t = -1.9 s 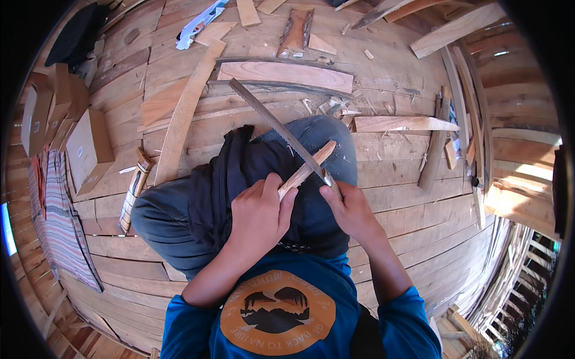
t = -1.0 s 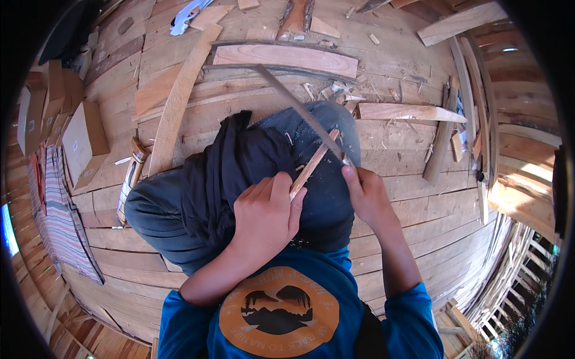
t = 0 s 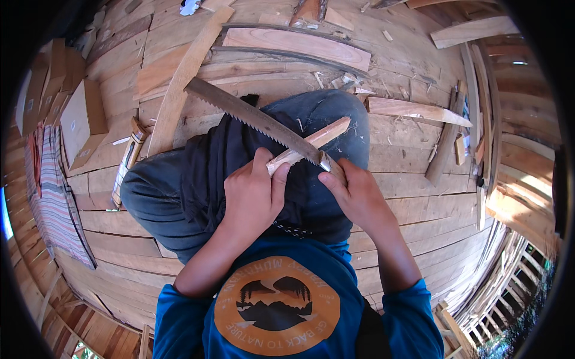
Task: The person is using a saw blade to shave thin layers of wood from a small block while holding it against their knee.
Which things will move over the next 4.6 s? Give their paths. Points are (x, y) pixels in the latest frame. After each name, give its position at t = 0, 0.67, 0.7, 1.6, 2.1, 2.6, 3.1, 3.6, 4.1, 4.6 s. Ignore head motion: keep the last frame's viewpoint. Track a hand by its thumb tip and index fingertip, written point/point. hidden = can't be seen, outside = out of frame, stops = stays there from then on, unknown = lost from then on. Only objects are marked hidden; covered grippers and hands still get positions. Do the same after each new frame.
long-handled hand saw: (287, 138) (291, 130) (285, 132) (302, 119) (298, 128) (308, 121) (281, 139) (308, 118) (318, 115) (328, 109)
small flat wood block: (308, 144) (312, 142) (312, 144) (312, 144) (311, 148) stops
left hand: (286, 165)/(272, 166) (290, 162)/(274, 161) (290, 163)/(275, 162) (291, 165)/(280, 166) (291, 171)/(279, 172) (298, 170)/(284, 172) (290, 168)/(279, 170) (308, 172)/(291, 174) (303, 174)/(287, 175) (294, 171)/(283, 171)
right hand: (319, 174)/(338, 174) (329, 177)/(338, 166) (328, 178)/(335, 166) (335, 161)/(342, 170) (333, 165)/(347, 176) (341, 160)/(351, 169) (326, 171)/(338, 180) (344, 161)/(352, 174) (346, 153)/(353, 169) (352, 145)/(358, 160)

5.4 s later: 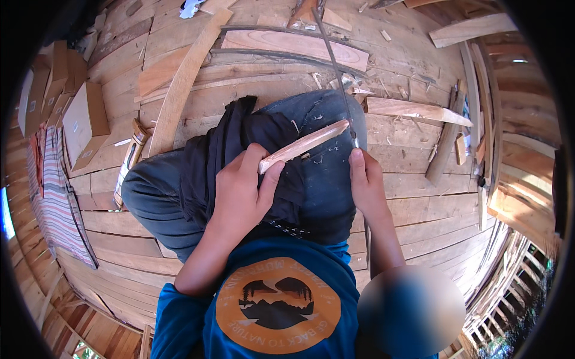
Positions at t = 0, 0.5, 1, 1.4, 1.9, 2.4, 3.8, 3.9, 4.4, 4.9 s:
long-handled hand saw: (345, 101) (335, 94) (314, 95) (332, 107) (341, 105) (290, 159) (305, 148) (301, 150) stops
small flat wood block: (304, 145) (303, 143) (309, 148) (313, 153) (305, 156) (297, 171) (303, 175) (302, 172) (298, 174) (296, 172)
left hand: (277, 161)/(265, 160) (274, 169)/(269, 174) (297, 186)/(295, 183) (304, 186)/(304, 165) (292, 156)/(284, 144) (276, 192)/(280, 176) (294, 211)/(286, 186) (294, 207)/(285, 184) (289, 205)/(278, 185) (284, 198)/(270, 182)
right hand: (350, 150)/(347, 161) (324, 152)/(329, 148) (301, 159)/(315, 153) (320, 167)/(325, 161) (343, 160)/(348, 158) (328, 193)/(327, 204) (330, 173)/(335, 187) (326, 182)/(334, 194) (328, 178)/(336, 190) (328, 178)/(338, 190)

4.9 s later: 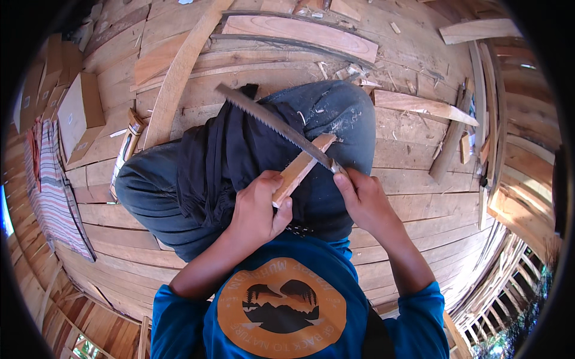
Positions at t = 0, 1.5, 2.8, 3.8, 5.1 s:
long-handled hand saw: (304, 144) (293, 160) (307, 138) (312, 129) (345, 109)
small flat wood block: (301, 168) (294, 171) (293, 162) (328, 150) (324, 155)
left hand: (288, 196)/(273, 178) (280, 194)/(268, 179) (278, 182)/(266, 176) (316, 171)/(300, 168) (308, 180)/(298, 172)
right hand: (334, 175)/(344, 186) (329, 186)/(349, 190) (323, 179)/(333, 187) (349, 181)/(350, 168) (360, 155)/(368, 153)

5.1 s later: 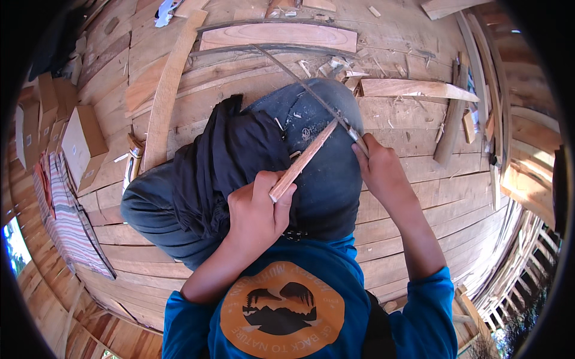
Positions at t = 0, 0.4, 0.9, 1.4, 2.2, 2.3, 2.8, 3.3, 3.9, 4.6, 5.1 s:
long-handled hand saw: (327, 107) (287, 139) (275, 162) (281, 156) (290, 135) (332, 107) (329, 88) (291, 70) (353, 43) (282, 58) (341, 40)
small flat wood block: (305, 159) (304, 157) (299, 158) (306, 154) (298, 157) (298, 158) (229, 136) (183, 90) (183, 101) (188, 99) (198, 102)
left hand: (291, 186)/(280, 179) (296, 180)/(283, 175) (286, 178)/(273, 177) (295, 181)/(281, 177) (287, 180)/(274, 178) (285, 180)/(273, 178) (186, 160)/(201, 164) (155, 103)/(167, 106) (163, 110)/(172, 114) (169, 107)/(177, 112) (178, 108)/(183, 111)
right hand: (349, 152)/(358, 148) (331, 173)/(347, 172) (322, 184)/(340, 183) (333, 180)/(347, 178) (328, 173)/(342, 170) (349, 144)/(361, 148) (333, 141)/(339, 140) (319, 127)/(312, 122) (336, 115)/(335, 116) (313, 118)/(308, 118) (337, 84)/(333, 80)

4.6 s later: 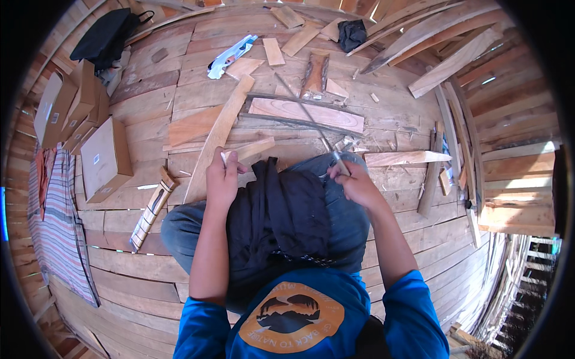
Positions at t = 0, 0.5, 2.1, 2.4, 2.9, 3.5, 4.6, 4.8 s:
long-handled hand saw: (322, 134) (361, 126) (396, 160) (399, 172) (399, 173) (387, 161) (316, 186) (331, 174)
small flat wood block: (249, 150) (256, 154) (260, 155) (250, 153) (247, 160) (315, 191) (322, 191) (325, 192)
left hand: (234, 151)/(234, 158) (241, 154)/(240, 158) (232, 156)/(238, 159) (223, 155)/(229, 157) (221, 165)/(226, 167) (302, 207)/(298, 198) (312, 210)/(310, 198) (312, 211)/(310, 201)
right hand: (338, 179)/(335, 179) (356, 155)/(354, 152) (374, 194)/(374, 193) (376, 203)/(375, 201) (376, 203)/(375, 202) (376, 189)/(370, 201) (344, 200)/(348, 210) (350, 194)/(352, 204)

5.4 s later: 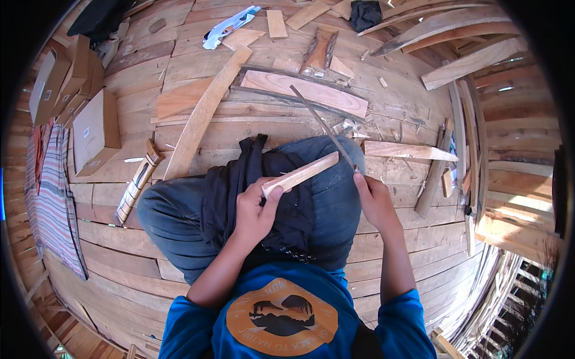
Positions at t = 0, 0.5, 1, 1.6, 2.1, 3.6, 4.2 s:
long-handled hand saw: (339, 147) (368, 135) (370, 133) (387, 124) (363, 150) (310, 193) (314, 190)
small flat wood block: (301, 175) (311, 175) (326, 195) (335, 183) (326, 188) (318, 202) (320, 204)
left hand: (278, 185)/(282, 179) (278, 186)/(291, 182) (314, 223)/(314, 211) (315, 231)/(323, 192) (317, 215)/(321, 199) (301, 221)/(304, 202) (300, 222)/(308, 204)
right hand: (354, 174)/(354, 188) (342, 176)/(344, 179) (336, 185)/(339, 186) (351, 166)/(355, 176) (366, 180)/(356, 206) (335, 225)/(333, 231) (341, 217)/(338, 227)

